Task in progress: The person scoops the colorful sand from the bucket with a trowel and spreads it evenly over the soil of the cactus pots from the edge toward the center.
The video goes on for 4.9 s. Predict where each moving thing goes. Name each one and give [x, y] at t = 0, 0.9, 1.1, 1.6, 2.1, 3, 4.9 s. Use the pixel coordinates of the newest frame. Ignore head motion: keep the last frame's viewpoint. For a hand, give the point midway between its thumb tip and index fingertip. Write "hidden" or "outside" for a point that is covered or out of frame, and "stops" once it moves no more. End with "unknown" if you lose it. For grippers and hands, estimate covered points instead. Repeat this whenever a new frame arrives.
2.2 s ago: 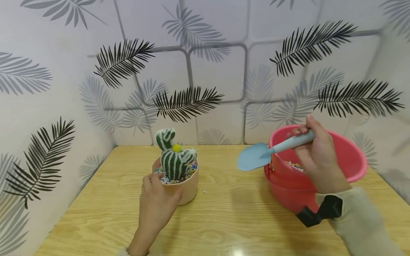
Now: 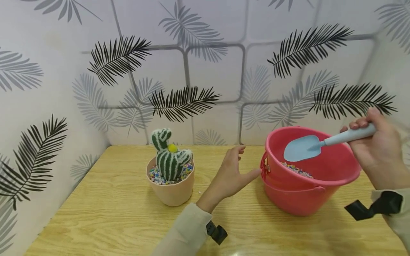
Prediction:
light blue trowel: [324, 143] [321, 151] [321, 153] [320, 159] [317, 163] [301, 159] [314, 152]
left hand: [250, 155] [266, 148] [270, 150] [278, 152] stops
right hand: [354, 115] [326, 122] [321, 125] [305, 135] [296, 147] [290, 137] [350, 134]

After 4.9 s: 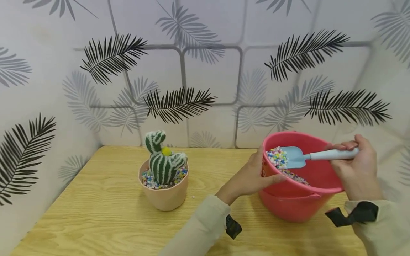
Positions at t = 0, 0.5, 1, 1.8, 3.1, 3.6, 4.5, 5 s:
light blue trowel: [310, 156] [320, 151] [320, 149] [298, 149] [264, 147] [254, 147] [232, 152] [227, 159]
left hand: [273, 157] [272, 156] [268, 156] [250, 156] [220, 157] [211, 160] [194, 169] [180, 169]
right hand: [346, 139] [359, 142] [364, 144] [340, 142] [303, 136] [292, 133] [268, 136] [263, 143]

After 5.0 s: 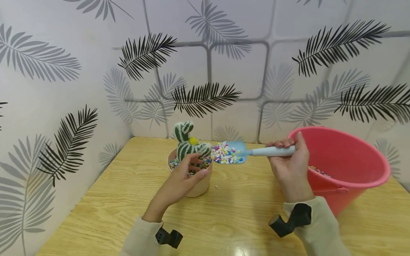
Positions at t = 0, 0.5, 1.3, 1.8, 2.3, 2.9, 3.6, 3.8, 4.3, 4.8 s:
light blue trowel: [251, 152] [247, 161] [241, 165] [240, 165] [238, 165] [236, 164] [235, 159] [234, 157] stops
left hand: [205, 159] [192, 156] [180, 153] [182, 157] [181, 159] [182, 160] [182, 162] [182, 162] [185, 162] [181, 163]
right hand: [288, 137] [284, 144] [276, 148] [274, 148] [272, 149] [269, 146] [263, 138] [261, 135] [258, 134] [254, 132]

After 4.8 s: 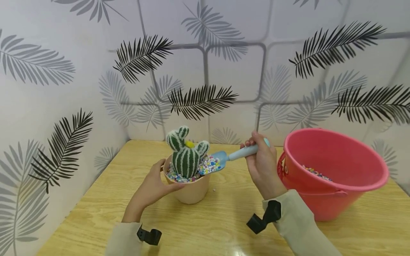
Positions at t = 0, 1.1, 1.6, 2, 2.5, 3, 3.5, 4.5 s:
light blue trowel: [229, 157] [231, 154] [226, 155] [231, 152] [231, 149] [224, 152] [227, 150] [242, 144]
right hand: [251, 134] [251, 130] [245, 131] [249, 126] [248, 123] [236, 128] [242, 124] [263, 118]

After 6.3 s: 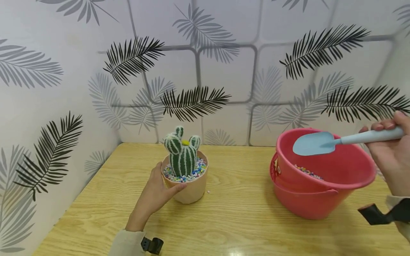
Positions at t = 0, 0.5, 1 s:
light blue trowel: [340, 141] [333, 153] [335, 163]
right hand: [376, 120] [353, 126] [329, 134]

